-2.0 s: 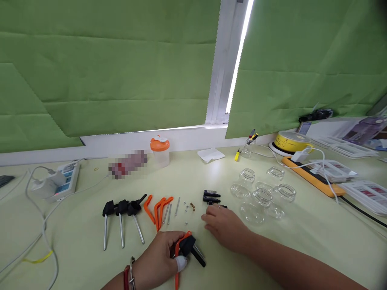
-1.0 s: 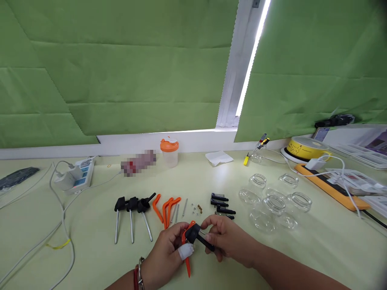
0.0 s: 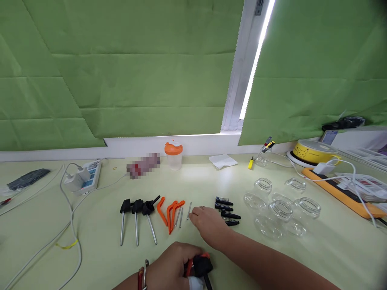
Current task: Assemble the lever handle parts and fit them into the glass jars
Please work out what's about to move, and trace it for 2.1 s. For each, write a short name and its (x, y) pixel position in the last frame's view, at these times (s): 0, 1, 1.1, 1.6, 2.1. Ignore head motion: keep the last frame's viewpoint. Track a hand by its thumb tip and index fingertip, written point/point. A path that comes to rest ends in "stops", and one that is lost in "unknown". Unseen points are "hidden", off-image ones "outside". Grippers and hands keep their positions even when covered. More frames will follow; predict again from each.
black pump head with metal rod: (202, 265) (211, 212) (210, 215) (196, 269) (106, 198)
orange lever handle: (189, 267) (163, 205) (162, 205) (164, 215) (164, 215)
thin metal pin: (199, 226) (191, 215) stops
left hand: (202, 285)/(200, 281) (163, 207)/(161, 198) (164, 206)/(163, 198) outside/(215, 243) (115, 195)/(107, 196)
right hand: (200, 223)/(193, 222) (216, 214)/(212, 206) (214, 216)/(210, 208) (198, 276)/(197, 255) (252, 229)/(247, 214)

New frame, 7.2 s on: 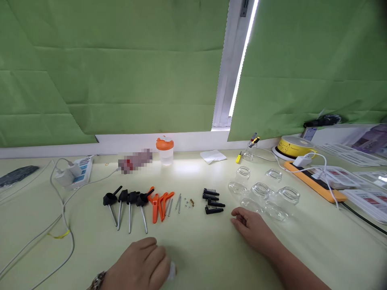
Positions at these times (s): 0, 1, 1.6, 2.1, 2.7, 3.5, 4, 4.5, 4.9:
black pump head with metal rod: (142, 199) (142, 199) (142, 199) (142, 199) (142, 199) (145, 209) (146, 212) (150, 232) (171, 235)
right hand: (234, 218)/(233, 219) outside/(198, 240) (218, 278)/(202, 232) (216, 274)/(202, 232) (217, 269)/(202, 234) (197, 205)/(197, 210) (196, 208)/(198, 215) (201, 218)/(199, 221) (207, 213)/(204, 213)

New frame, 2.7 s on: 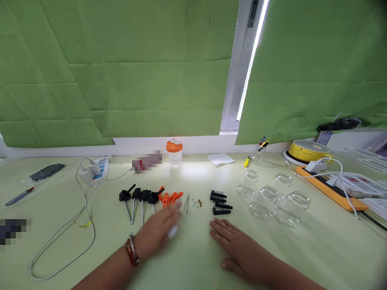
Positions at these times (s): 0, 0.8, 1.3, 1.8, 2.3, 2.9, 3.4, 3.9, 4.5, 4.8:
black pump head with metal rod: (153, 197) (156, 205) (157, 208) (163, 225) (180, 230) (181, 226) (179, 221) stops
left hand: (174, 226)/(184, 213) (141, 206)/(159, 199) (146, 215)/(165, 207) (167, 230)/(171, 229) (186, 224)/(186, 232) (188, 234)/(186, 229) (184, 225)/(184, 223) stops
right hand: (224, 265)/(210, 232) (205, 205)/(204, 210) (204, 208)/(206, 214) (209, 216)/(207, 219) (214, 212)/(212, 212) (213, 215)/(212, 216) (213, 211)/(215, 217) (212, 210)/(214, 217) (211, 211)/(216, 221) (211, 211)/(216, 224)

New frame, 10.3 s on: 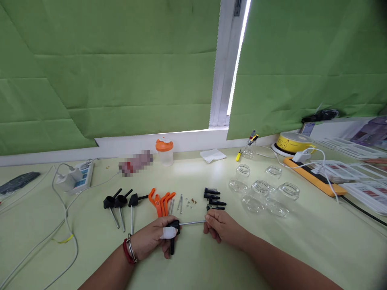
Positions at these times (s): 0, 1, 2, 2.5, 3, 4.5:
black pump head with metal rod: (173, 228) (174, 219) (191, 177) (187, 175) stops
black pump head with metal rod: (134, 200) (134, 200) (132, 202) (131, 209) (164, 241) (169, 231)
left hand: (179, 232)/(179, 232) (179, 220)/(182, 219) (134, 207)/(137, 197) (139, 211)/(141, 206) (175, 234)/(173, 241) (179, 235)/(174, 237)
right hand: (205, 214)/(208, 231) (184, 245)/(186, 249) (198, 186)/(201, 187) (189, 192)/(195, 194) (180, 242)/(178, 252) (204, 219)/(205, 217)

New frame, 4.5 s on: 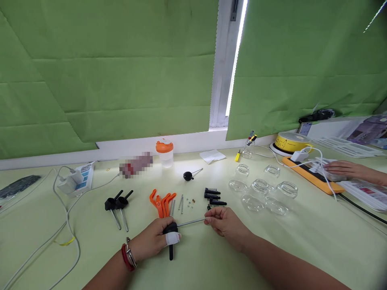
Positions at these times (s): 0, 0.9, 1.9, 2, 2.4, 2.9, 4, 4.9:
black pump head with metal rod: (171, 231) (172, 231) (173, 231) (173, 231) (173, 231) (174, 231) (173, 230) (155, 211)
left hand: (181, 235)/(175, 237) (183, 235)/(176, 238) (183, 234)/(175, 238) (182, 235)/(175, 238) (182, 235)/(175, 238) (183, 233)/(177, 238) (183, 233)/(176, 238) (162, 211)/(159, 214)
right hand: (206, 219)/(206, 217) (206, 218)/(207, 223) (206, 215)/(209, 224) (206, 214)/(210, 227) (207, 215)/(209, 221) (206, 215)/(209, 223) (207, 212)/(210, 227) (206, 214)/(207, 227)

